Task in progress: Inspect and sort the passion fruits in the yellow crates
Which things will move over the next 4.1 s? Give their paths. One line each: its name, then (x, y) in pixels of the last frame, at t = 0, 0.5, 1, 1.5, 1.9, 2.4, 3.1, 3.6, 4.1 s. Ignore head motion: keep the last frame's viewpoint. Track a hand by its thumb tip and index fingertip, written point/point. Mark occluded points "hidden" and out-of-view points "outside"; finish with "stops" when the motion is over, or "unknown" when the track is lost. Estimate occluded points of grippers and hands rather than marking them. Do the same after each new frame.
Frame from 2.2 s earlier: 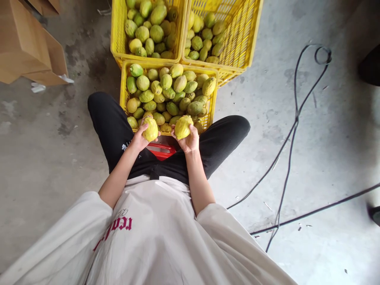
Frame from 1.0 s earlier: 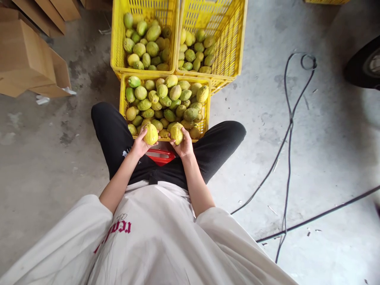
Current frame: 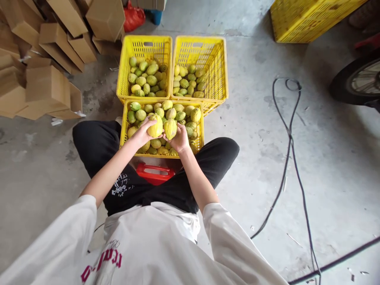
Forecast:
yellow ridged fruit: (155, 125) (155, 113) (159, 112) (158, 117) (154, 117) (160, 117) (159, 118) (158, 116) (160, 118)
blemished yellow-green fruit: (170, 128) (173, 117) (177, 117) (177, 119) (176, 114) (175, 114) (174, 115) (172, 114) (175, 117)
left hand: (158, 120)/(156, 117) (158, 105)/(160, 106) (154, 104)/(163, 104) (153, 109)/(161, 106) (152, 108)/(158, 106) (156, 111)/(160, 107) (158, 112)/(161, 108) (162, 116)/(160, 99) (160, 111)/(162, 104)
right hand: (174, 124)/(170, 120) (173, 108)/(171, 106) (182, 108)/(177, 106) (175, 107)/(174, 110) (180, 107)/(176, 105) (179, 109)/(175, 106) (174, 108)/(175, 106) (174, 110)/(175, 106) (179, 107)/(176, 106)

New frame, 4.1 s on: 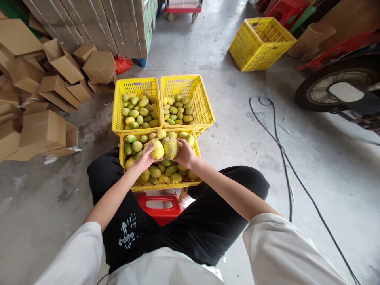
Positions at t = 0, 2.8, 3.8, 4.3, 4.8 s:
yellow ridged fruit: (157, 149) (150, 154) (148, 118) stops
left hand: (156, 144)/(157, 137) (147, 148)/(153, 148) (136, 127)/(132, 119) (128, 158)/(118, 153) unknown
right hand: (173, 139)/(171, 138) (168, 194)/(165, 185) (167, 191)/(166, 187) (167, 192)/(167, 188) (168, 193)/(169, 187)

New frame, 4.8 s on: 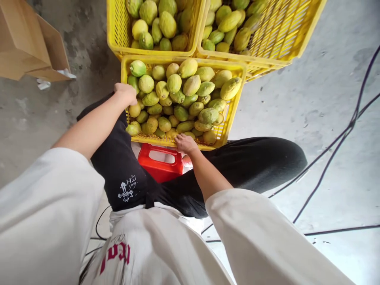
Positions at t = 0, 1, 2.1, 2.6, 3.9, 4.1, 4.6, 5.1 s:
smooth pale yellow fruit: (135, 110) (141, 115) (149, 74) (150, 83) (153, 105) (156, 105) (152, 102) (158, 102)
large spotted yellow fruit: (152, 125) (152, 125) (152, 127) (153, 126) (184, 118) (184, 117) (183, 112) (186, 111)
right hand: (173, 147)/(175, 141) (171, 145)/(173, 140) (155, 130)/(153, 124) (158, 132)/(151, 122) (178, 90)/(174, 102) (181, 90)/(175, 102) (183, 90)/(175, 101) (186, 88)/(179, 98)

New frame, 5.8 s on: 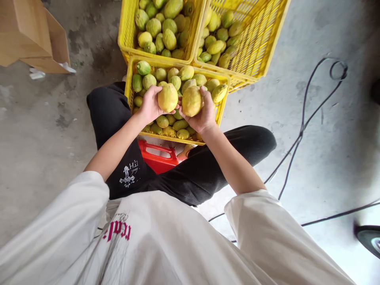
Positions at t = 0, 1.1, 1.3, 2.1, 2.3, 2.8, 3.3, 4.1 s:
left hand: (159, 84)/(175, 86) (158, 75)/(170, 78) (161, 79)/(171, 83) (165, 81)/(173, 81) (162, 84)/(174, 79) (167, 83)/(168, 80) (162, 84)/(170, 79) (166, 88)/(170, 79)
right hand: (197, 81)/(187, 92) (204, 83)/(193, 87) (202, 81)/(191, 87) (194, 86)/(188, 88) (192, 87)/(189, 88) (197, 88)/(192, 84) (197, 81)/(192, 84) (192, 82)/(193, 89)

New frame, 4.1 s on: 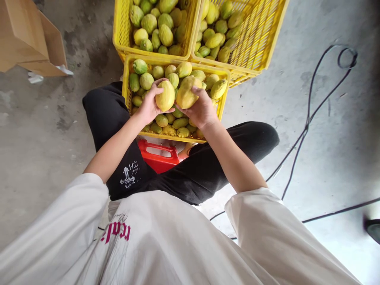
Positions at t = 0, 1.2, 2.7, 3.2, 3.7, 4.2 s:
large spotted yellow fruit: (188, 93) (186, 99) (185, 103) stops
left hand: (162, 87)/(166, 78) (173, 94)/(171, 82) (168, 85)/(168, 83) (163, 85)/(167, 81) (159, 88)/(164, 79) (167, 88)/(163, 77)
right hand: (188, 80)/(190, 87) (186, 78)/(186, 87) (185, 82)/(187, 89) (176, 89)/(184, 91) (181, 87)/(180, 90) (176, 92)/(177, 92)

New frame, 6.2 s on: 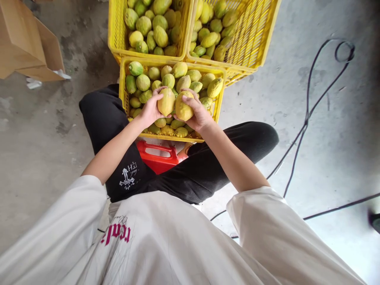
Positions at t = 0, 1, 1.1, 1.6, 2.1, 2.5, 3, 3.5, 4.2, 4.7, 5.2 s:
left hand: (163, 93)/(168, 85) (169, 91)/(168, 85) (169, 91)/(168, 88) (158, 87)/(166, 85) (155, 88)/(165, 86) (157, 92)/(165, 85) (161, 84)/(167, 79) (158, 93)/(167, 83) (163, 95)/(170, 85) (167, 91)/(169, 85) (161, 95)/(166, 85)
right hand: (177, 93)/(177, 93) (189, 98)/(181, 99) (190, 98)/(181, 100) (186, 101)/(182, 97) (184, 94)/(177, 95) (194, 97)/(183, 94) (190, 95)/(181, 97) (197, 95)/(182, 100) (195, 97)/(183, 101) (199, 95)/(185, 96) (190, 100)/(184, 100)

